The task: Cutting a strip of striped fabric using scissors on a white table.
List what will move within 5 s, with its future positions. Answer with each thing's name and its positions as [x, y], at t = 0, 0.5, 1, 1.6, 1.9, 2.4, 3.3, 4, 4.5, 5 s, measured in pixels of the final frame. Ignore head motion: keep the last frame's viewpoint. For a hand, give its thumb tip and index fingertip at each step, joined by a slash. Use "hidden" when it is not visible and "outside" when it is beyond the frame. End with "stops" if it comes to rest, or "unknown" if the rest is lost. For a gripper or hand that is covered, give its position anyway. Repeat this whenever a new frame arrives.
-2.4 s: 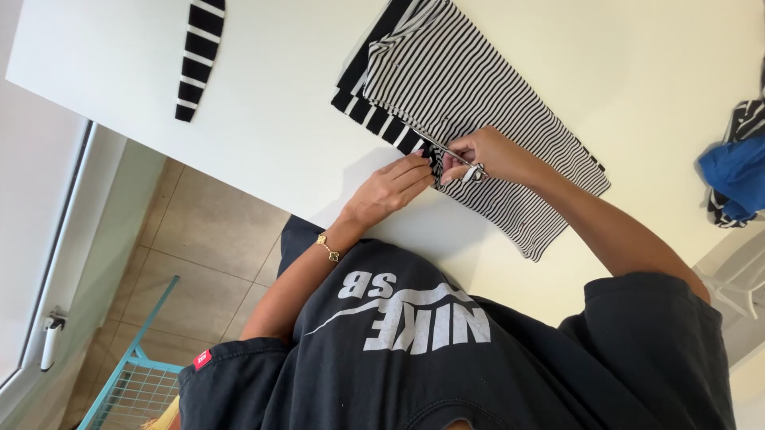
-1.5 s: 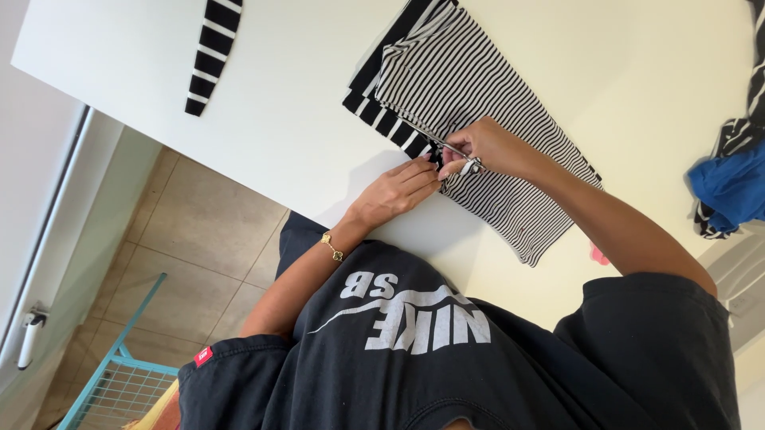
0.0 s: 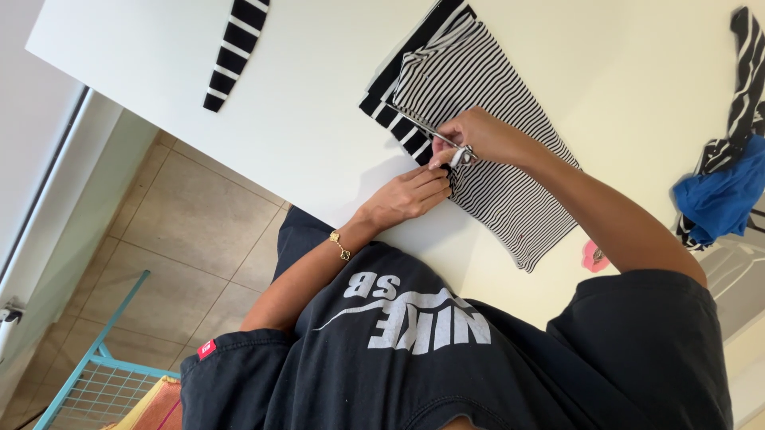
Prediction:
metal scissors with fabric-wrapped handle: [440, 137] [432, 133] [427, 129] [414, 122] [438, 126] [604, 239] [572, 189] [452, 236] [444, 241] [398, 170]
thin-striped garment pinned to wide-striped fabric: [490, 134] [490, 134] [490, 134] [490, 134] [490, 134] [490, 134] [518, 128] stops
curved black fabric strip with white stripes: [403, 131] [403, 131] [403, 131] [403, 131] [394, 137] [214, 36] stops
left hand: [447, 188]/[448, 186] [446, 190]/[447, 189] [447, 190]/[448, 189] [449, 188]/[450, 186] [423, 189]/[432, 180] [383, 21]/outside [484, 124]/[497, 89] [378, 167]/[372, 156] [386, 159]/[390, 174] [382, 164]/[383, 164]
right hand: [430, 166]/[436, 156] [420, 158]/[427, 151] [419, 157]/[427, 149] [404, 152]/[415, 146] [415, 159]/[432, 150] [587, 231]/[599, 223] [547, 184]/[583, 165] [432, 260]/[444, 228] [425, 261]/[435, 235] [384, 172]/[405, 164]

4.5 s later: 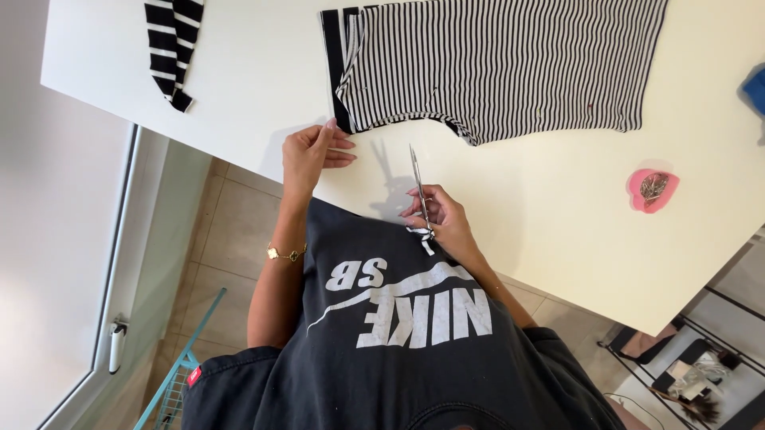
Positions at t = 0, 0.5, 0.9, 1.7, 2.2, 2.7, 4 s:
metal scissors with fabric-wrapped handle: [422, 198] [354, 131] [374, 116] [392, 104] [392, 104] [392, 102] [375, 162]
left hand: [332, 121]/[346, 137] [336, 129]/[341, 130] [330, 130]/[339, 129] [334, 111]/[343, 119] [338, 124]/[344, 122] [326, 125]/[340, 118] [346, 129]/[346, 134]
right hand: [404, 221]/[413, 194] [341, 136]/[358, 123] [352, 123]/[366, 116] [367, 116]/[383, 114] [363, 118]/[381, 113] [365, 116]/[381, 112] [364, 187]/[370, 179]

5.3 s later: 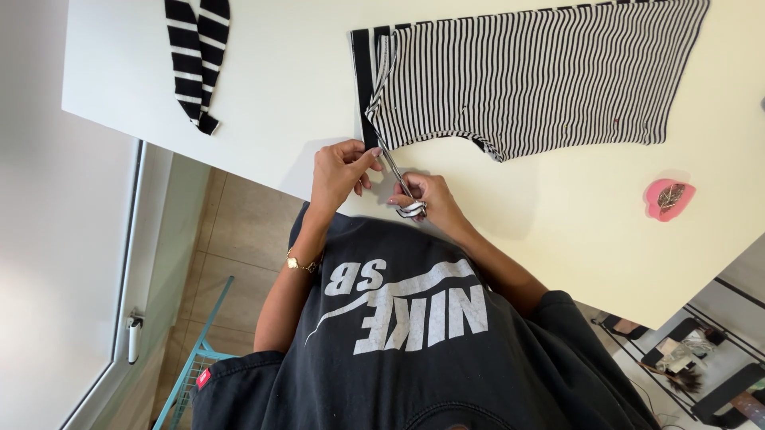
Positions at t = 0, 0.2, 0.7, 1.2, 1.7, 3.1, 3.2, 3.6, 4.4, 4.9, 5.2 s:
metal scissors with fabric-wrapped handle: [399, 178] [397, 174] [394, 168] [390, 162] [384, 152] [424, 195] [415, 200] [410, 200] [408, 187] stops
left hand: [375, 154]/[374, 157] [376, 153]/[374, 156] [374, 156]/[374, 156] [375, 157]/[373, 155] [374, 157]/[372, 156] [283, 109]/[258, 93] [327, 148]/[328, 145] [369, 153]/[362, 156] [360, 156]/[361, 151] [366, 148]/[365, 149] [364, 145]/[364, 147]
right hand: [388, 199]/[399, 196] [384, 195]/[395, 192] [382, 187]/[392, 185] [379, 183]/[390, 181] [371, 176]/[384, 174] [407, 219]/[417, 219] [399, 223]/[411, 220] [397, 224]/[408, 222] [401, 208]/[406, 214] stops

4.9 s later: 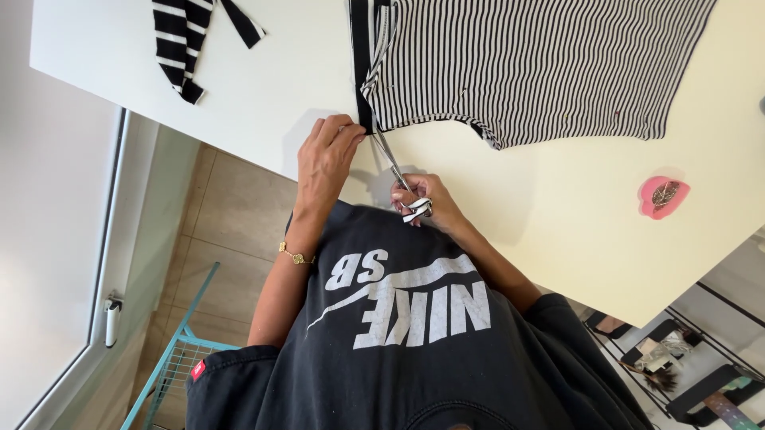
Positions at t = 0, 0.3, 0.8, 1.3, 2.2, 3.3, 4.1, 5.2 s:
metal scissors with fabric-wrapped handle: [398, 172] [398, 174] [397, 171] [399, 164] [398, 168] [395, 159] [387, 141] [380, 124]
right hand: [390, 192]/[394, 200] [391, 195]/[396, 203] [389, 193]/[396, 198] [390, 189]/[397, 189] [388, 189]/[395, 189] [381, 179]/[391, 178] [377, 167]/[390, 166] [371, 153]/[382, 151]

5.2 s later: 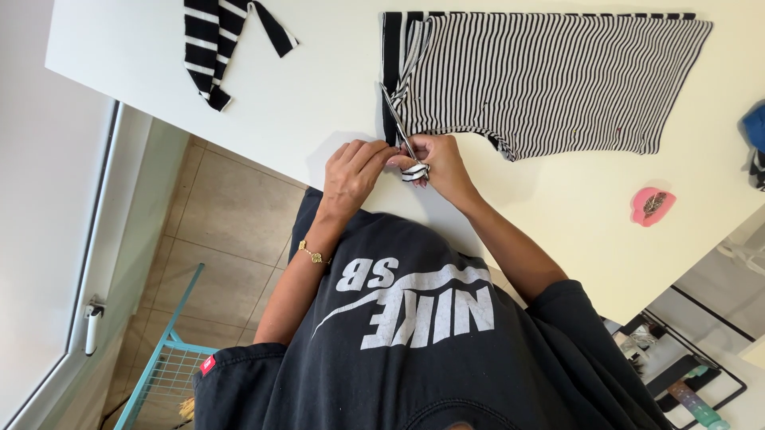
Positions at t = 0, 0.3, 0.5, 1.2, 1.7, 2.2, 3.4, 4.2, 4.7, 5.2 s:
metal scissors with fabric-wrapped handle: [403, 134] [402, 135] [403, 137] [433, 169] [431, 197] [423, 190] [419, 177] [417, 174] [414, 169] [414, 164]
small black fabric scrap: [390, 129] [387, 130] [375, 119] [282, 18] stops
left hand: [388, 149]/[392, 149] [383, 144]/[389, 144] [368, 134]/[375, 132] [385, 118]/[403, 89] [398, 146]/[386, 142] [395, 138]/[391, 151] [399, 142]/[396, 148] [400, 147]/[400, 149] stops
right hand: [394, 162]/[403, 160] [389, 165]/[401, 165] [391, 168]/[403, 169] [414, 193]/[433, 193] [422, 227]/[422, 209] [415, 219]/[414, 208] [406, 203]/[413, 198] [402, 194]/[409, 191] [401, 188]/[407, 187] [400, 183]/[409, 183]

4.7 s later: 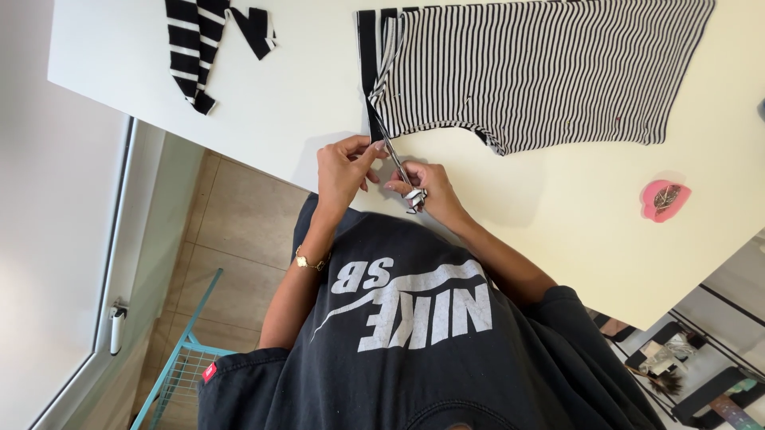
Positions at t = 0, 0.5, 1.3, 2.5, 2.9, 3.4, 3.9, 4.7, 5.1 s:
metal scissors with fabric-wrapped handle: [398, 165] [398, 160] [388, 139] [406, 183] [412, 183] [405, 176] [406, 177] [401, 167] [400, 159]
left hand: [380, 145]/[382, 145] [378, 147]/[381, 148] [375, 151]/[378, 153] [376, 138]/[361, 125] [376, 136]/[372, 140] [374, 142]/[363, 135] [374, 143]/[361, 138] stops
right hand: [385, 185]/[392, 183] [384, 179]/[393, 179] [373, 161]/[387, 164] [390, 203]/[401, 200] [401, 206]/[408, 207] [391, 196]/[400, 193] [388, 201]/[399, 197] [384, 186]/[397, 186] [383, 179]/[395, 178]

